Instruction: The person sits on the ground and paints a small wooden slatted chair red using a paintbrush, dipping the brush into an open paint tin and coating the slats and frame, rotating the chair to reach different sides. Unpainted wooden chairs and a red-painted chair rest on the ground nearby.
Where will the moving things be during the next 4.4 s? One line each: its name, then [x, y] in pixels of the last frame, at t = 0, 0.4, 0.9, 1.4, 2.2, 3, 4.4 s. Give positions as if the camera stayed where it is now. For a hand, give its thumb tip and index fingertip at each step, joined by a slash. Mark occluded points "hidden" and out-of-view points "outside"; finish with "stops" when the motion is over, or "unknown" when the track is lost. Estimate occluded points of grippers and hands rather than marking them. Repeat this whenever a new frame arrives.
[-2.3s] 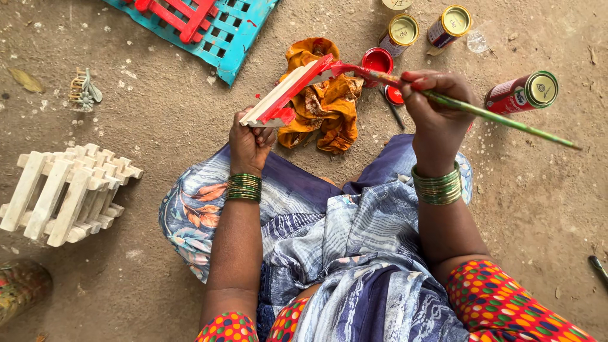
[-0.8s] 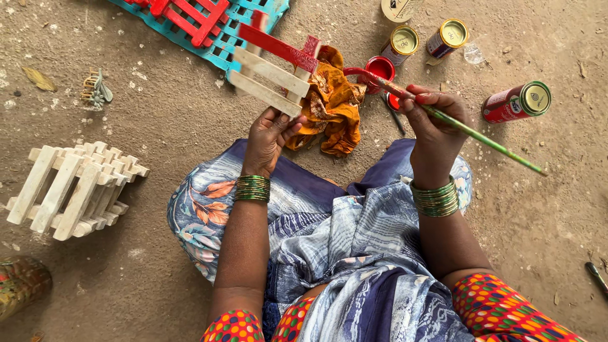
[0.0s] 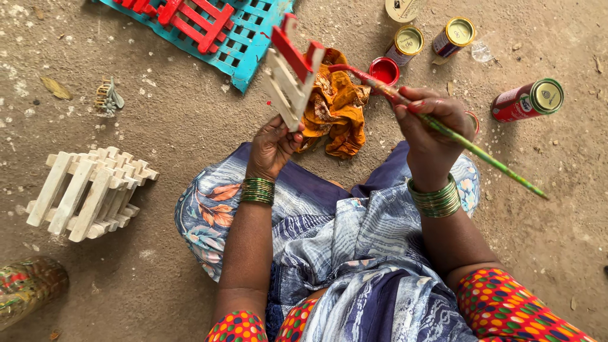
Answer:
small wooden slatted chair: [293, 72] [301, 76] [303, 77] [304, 75] [304, 76] [305, 78] [297, 93]
green-handled paintbrush: [439, 127] [434, 115] [429, 122] [456, 112] [463, 74] [428, 73] [402, 127]
left hand: [282, 125]/[294, 110] [289, 125]/[301, 114] [291, 124]/[303, 113] [290, 124]/[302, 113] [295, 123]/[301, 116] [284, 115]/[291, 106] [273, 116]/[283, 111]
right hand: [400, 108]/[418, 107] [391, 86]/[406, 89] [386, 88]/[398, 92] [414, 83]/[429, 83] [430, 62]/[439, 59] [410, 69]/[414, 66] [368, 107]/[377, 107]

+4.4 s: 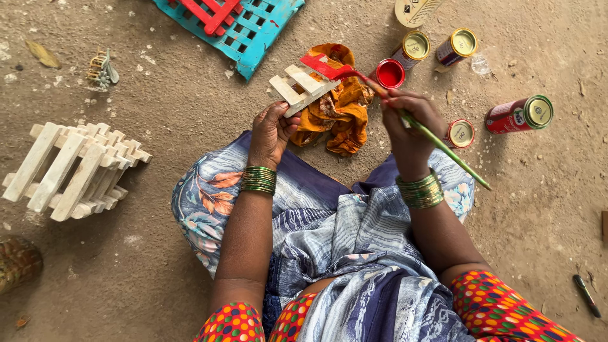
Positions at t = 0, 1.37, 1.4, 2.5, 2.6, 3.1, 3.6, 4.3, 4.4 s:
green-handled paintbrush: [416, 124] [405, 145] [401, 146] [398, 144] [414, 137] [430, 131] [411, 138] [413, 114] [403, 119]
left hand: [282, 104]/[290, 101] [283, 104]/[290, 101] [283, 104]/[290, 101] [281, 103]/[288, 102] [279, 102]/[286, 102] [274, 104]/[281, 104] [268, 107]/[276, 110] [275, 106]/[282, 100] [276, 105]/[283, 100]
right hand: [383, 102]/[393, 103] [366, 123]/[375, 123] [362, 127]/[372, 126] [365, 123]/[373, 124] [379, 118]/[388, 118] [394, 120]/[405, 113] [377, 127]/[387, 123] [383, 92]/[394, 92] [377, 95]/[386, 97]

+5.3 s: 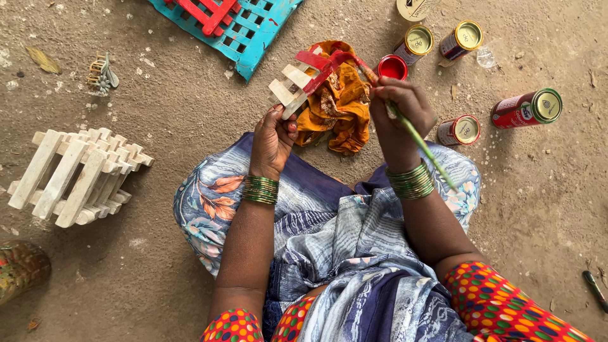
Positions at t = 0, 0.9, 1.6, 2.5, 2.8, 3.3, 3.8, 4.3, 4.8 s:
small wooden slatted chair: [304, 80] [306, 81] [293, 55] [305, 59] [309, 68] [316, 68] [315, 70] [318, 70] [321, 72]
green-handled paintbrush: [403, 119] [388, 144] [445, 83] [476, 84] [415, 115] [399, 111] [390, 126] [395, 117] [412, 109]
left hand: [278, 107]/[286, 104] [279, 107]/[286, 105] [284, 104]/[287, 92] [286, 105]/[285, 92] [285, 108]/[284, 95] [290, 108]/[291, 94] stops
right hand: [374, 91]/[381, 92] [355, 114]/[359, 118] [417, 72]/[422, 70] [440, 74]/[445, 70] [382, 113]/[390, 111] [364, 107]/[369, 107] [353, 123]/[357, 122] [356, 110]/[361, 111] [369, 100]/[375, 100]

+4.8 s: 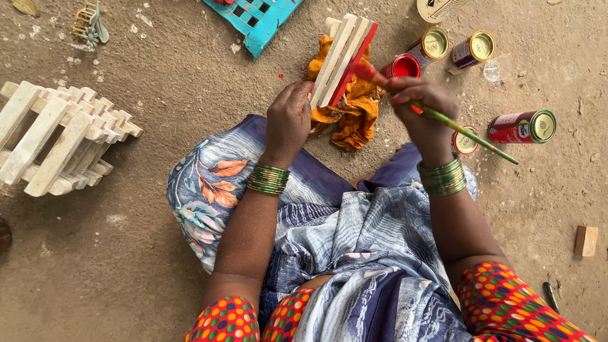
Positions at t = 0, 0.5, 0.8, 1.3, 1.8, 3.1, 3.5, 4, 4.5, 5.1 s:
small wooden slatted chair: [342, 61] [345, 64] [340, 62] [331, 57] [332, 52] [342, 63] [342, 63] [347, 66] stops
green-handled paintbrush: [433, 113] [449, 101] [477, 95] [458, 98] [453, 87] [438, 104] [445, 97] [457, 85] [460, 88] [452, 90]
left hand: [309, 96]/[311, 82] [311, 97]/[312, 83] [305, 96]/[308, 82] [300, 93]/[297, 80] [302, 89]/[294, 76] [312, 95]/[303, 80] stops
right hand: [390, 98]/[397, 99] [407, 85]/[415, 86] [439, 78]/[450, 77] [434, 83]/[441, 81] [434, 73]/[440, 72] [401, 88]/[409, 88] [410, 79]/[419, 80] [422, 60]/[431, 61] [422, 67]/[433, 66] [418, 68]/[428, 66]

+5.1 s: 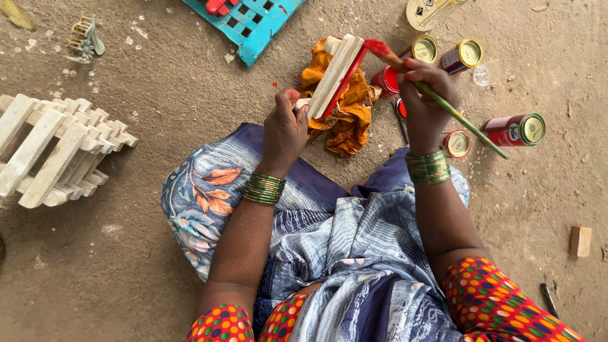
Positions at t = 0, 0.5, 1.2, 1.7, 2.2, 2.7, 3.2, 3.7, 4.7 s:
small wooden slatted chair: [335, 76] [336, 77] [315, 60] [318, 56] [323, 58] [335, 68] [335, 66] [337, 65] [339, 70]
green-handled paintbrush: [437, 98] [444, 94] [476, 99] [438, 86] [462, 91] [437, 105] [409, 132] [404, 108] [429, 81]
left hand: [306, 107]/[294, 91] [306, 107]/[293, 91] [295, 101]/[294, 94] [298, 100]/[299, 91] [301, 104]/[301, 92] [309, 109]/[310, 99] stops
right hand: [403, 77]/[413, 75] [411, 72]/[419, 70] [447, 82]/[456, 79] [419, 75]/[424, 74] [440, 78]/[443, 75] [402, 79]/[413, 80] [376, 111]/[381, 108] [373, 79]/[378, 79] [393, 48]/[401, 47]

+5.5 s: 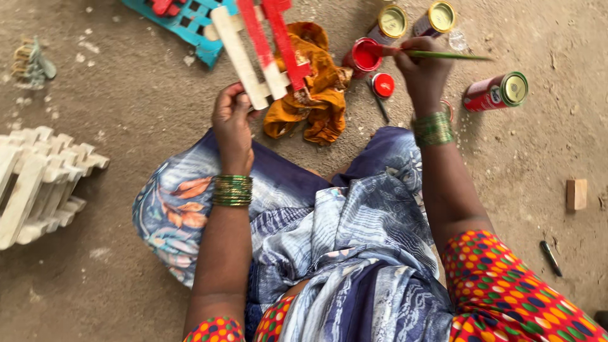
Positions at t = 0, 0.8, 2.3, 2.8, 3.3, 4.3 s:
small wooden slatted chair: [258, 48] [276, 54] [290, 53] [292, 56] [289, 52] [281, 51]
green-handled paintbrush: [432, 54] [436, 42] [357, 110] [381, 89] [361, 151] [360, 140]
left hand: [244, 94]/[245, 86] [250, 92]/[253, 85] [261, 92]/[258, 89] [262, 94]/[258, 90] [261, 92]/[256, 89] [256, 93]/[252, 90]
right hand: [396, 48]/[404, 45] [411, 42]/[412, 39] [327, 85]/[329, 90] [342, 60]/[348, 61] [328, 132]/[329, 133] [329, 117]/[334, 115]

